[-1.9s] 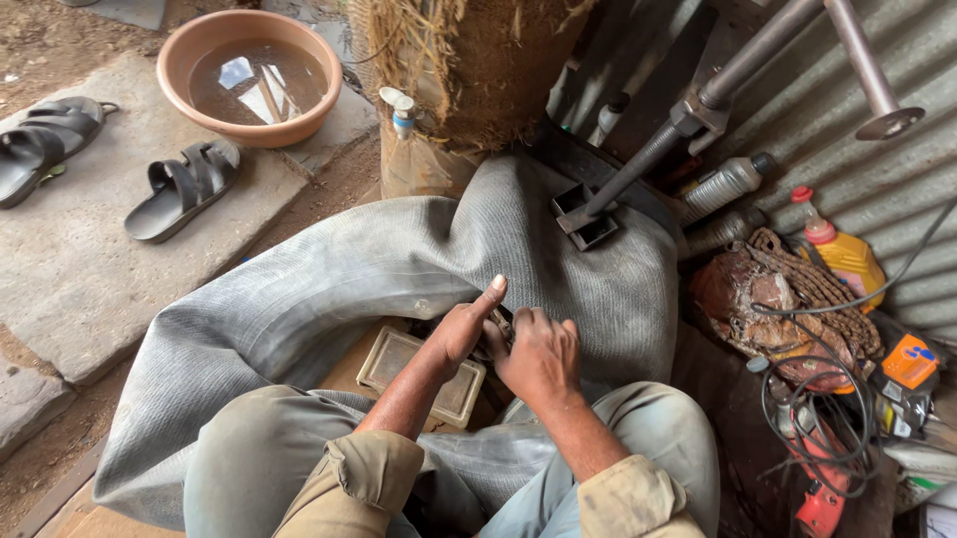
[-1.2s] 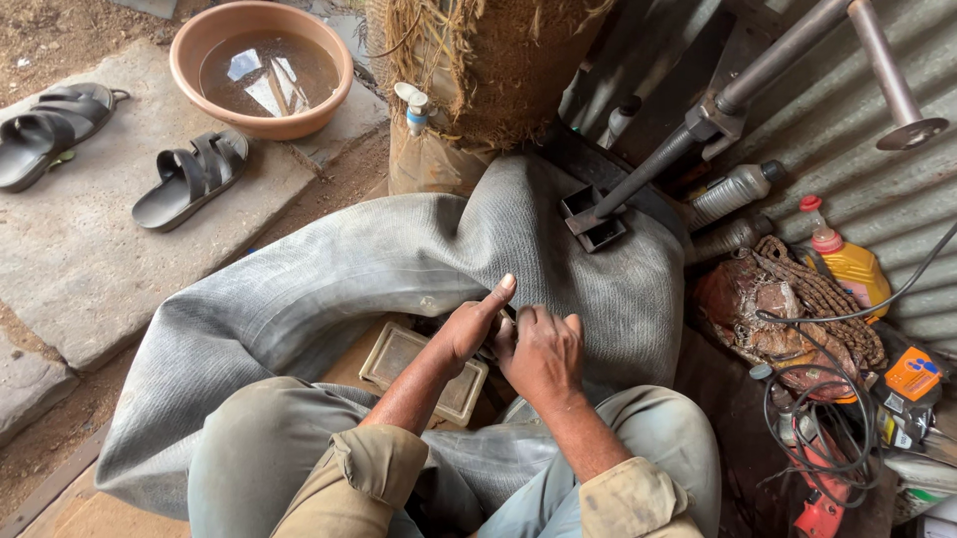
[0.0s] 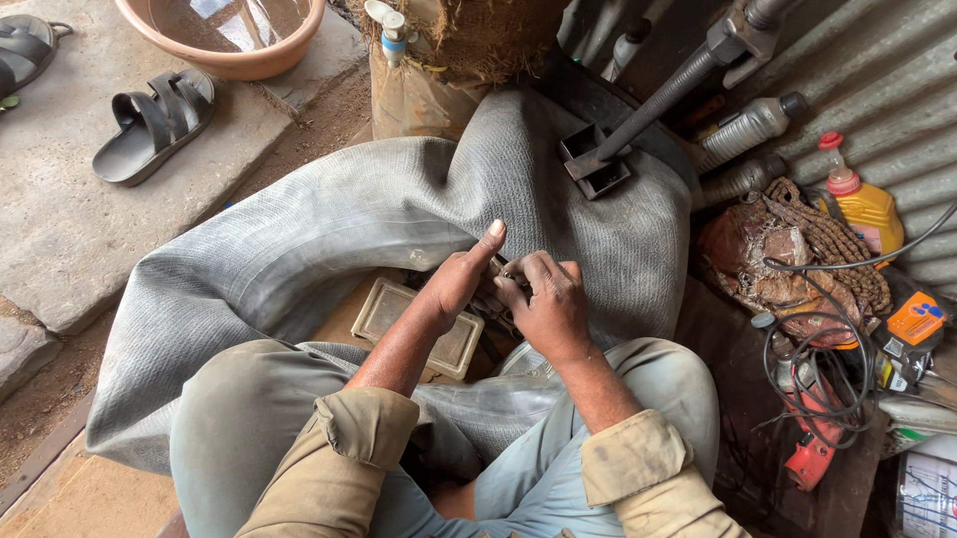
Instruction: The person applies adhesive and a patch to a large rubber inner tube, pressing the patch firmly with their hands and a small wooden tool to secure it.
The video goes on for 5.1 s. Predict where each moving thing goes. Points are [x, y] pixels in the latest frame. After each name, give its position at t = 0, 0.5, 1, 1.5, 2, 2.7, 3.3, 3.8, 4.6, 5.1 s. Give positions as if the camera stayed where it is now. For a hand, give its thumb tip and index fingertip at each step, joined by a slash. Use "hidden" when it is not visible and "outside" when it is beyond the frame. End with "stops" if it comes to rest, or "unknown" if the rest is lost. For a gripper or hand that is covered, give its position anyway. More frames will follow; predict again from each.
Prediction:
thin metal valve stem: [501, 266] [502, 266] [497, 263] [499, 262] [497, 260] [497, 263] [499, 264] [496, 262] [477, 276] [477, 282]
left hand: [493, 224]/[500, 287] [491, 223]/[506, 282] [492, 223]/[504, 283] [491, 222]/[503, 282] [491, 224]/[506, 279] [491, 223]/[500, 283] [490, 224]/[505, 278] [490, 224]/[507, 277] [488, 296]/[473, 312] [484, 313]/[458, 303]
right hand: [496, 280]/[511, 272] [495, 282]/[513, 266] [500, 278]/[506, 268] [497, 272]/[510, 267] [496, 269]/[509, 267] [499, 275]/[509, 268] [495, 278]/[507, 259] [494, 271]/[507, 268] [529, 272]/[515, 257] [505, 310]/[492, 285]

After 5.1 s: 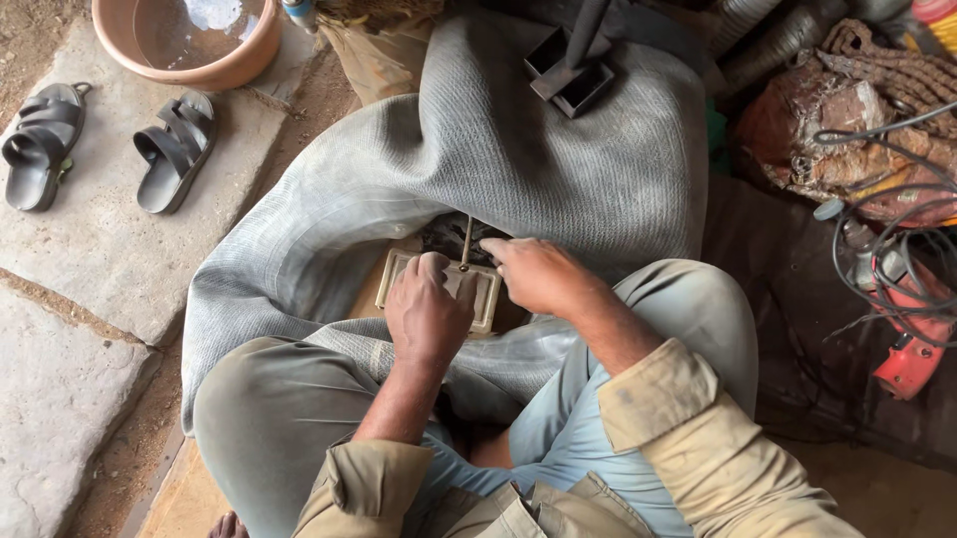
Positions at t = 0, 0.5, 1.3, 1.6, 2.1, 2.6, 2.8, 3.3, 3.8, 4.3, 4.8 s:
left hand: [476, 277]/[447, 271] [471, 271]/[458, 286] [476, 276]/[457, 286] [479, 278]/[453, 283] [468, 269]/[474, 286] [471, 266]/[475, 285] [467, 266]/[466, 285] [475, 282]/[459, 290] [476, 268]/[480, 292] [471, 279]/[463, 286] [474, 278]/[455, 286]
right hand: [504, 268]/[489, 244] [492, 268]/[487, 236] [493, 266]/[489, 246] [494, 267]/[490, 245] [493, 270]/[491, 249] [492, 272]/[491, 251] [491, 272]/[489, 249] [481, 253]/[480, 234] [475, 237]/[469, 254] [466, 253]/[465, 265] [464, 259]/[465, 267]

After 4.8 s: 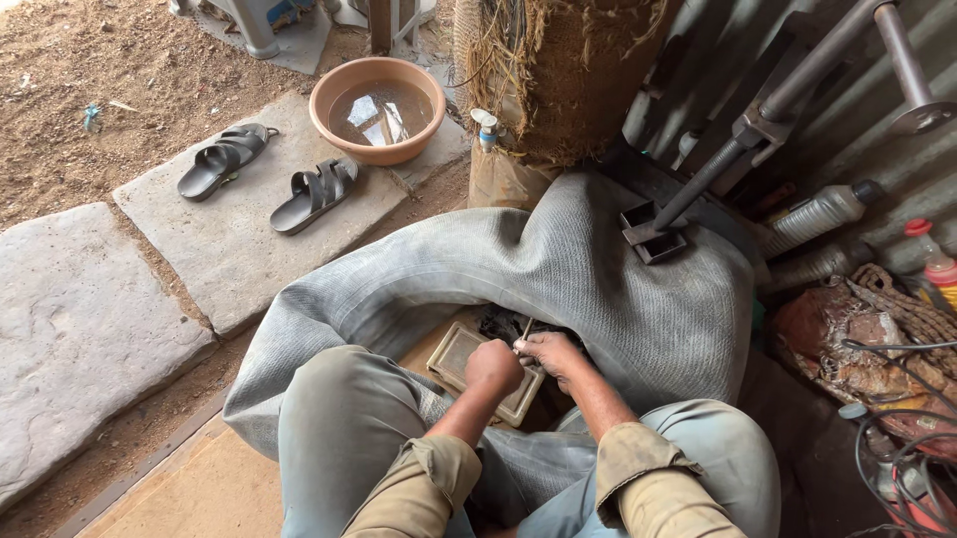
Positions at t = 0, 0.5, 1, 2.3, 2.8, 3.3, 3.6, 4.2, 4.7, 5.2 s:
left hand: [523, 362]/[505, 365] [519, 356]/[501, 358] [515, 359]/[509, 372] [516, 361]/[509, 372] [525, 352]/[500, 352] [511, 331]/[489, 334] [519, 362]/[509, 358] [531, 351]/[516, 357] [532, 346]/[518, 355] [524, 344]/[523, 364]
right hand: [518, 344]/[516, 353] [518, 343]/[514, 352] [519, 340]/[516, 350] [519, 339]/[516, 348] [516, 337]/[516, 347] [518, 331]/[516, 344] [520, 331]/[518, 344] [525, 326]/[520, 341] stops

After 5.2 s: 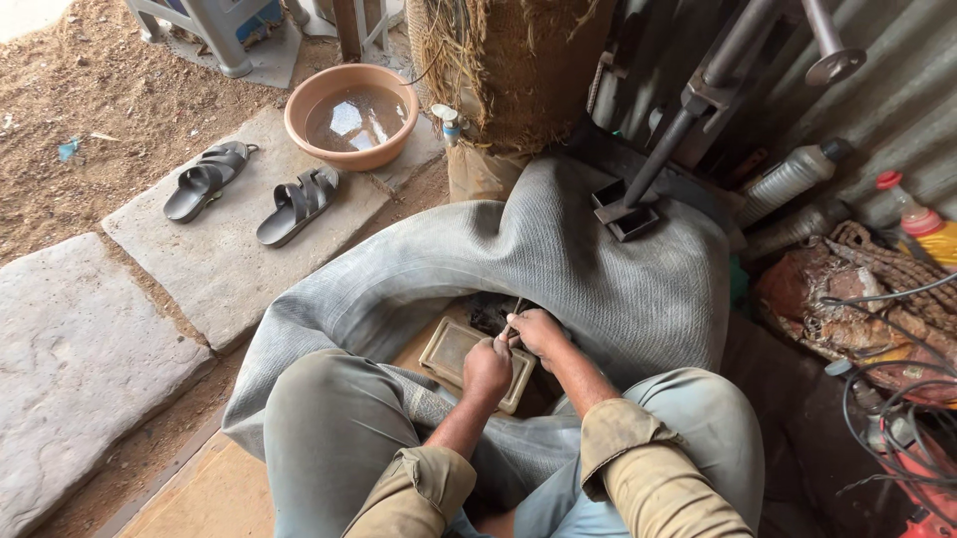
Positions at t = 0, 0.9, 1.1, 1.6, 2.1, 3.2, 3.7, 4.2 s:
left hand: [502, 333]/[503, 353] [502, 336]/[491, 347] [499, 334]/[510, 352] [507, 337]/[491, 346] stops

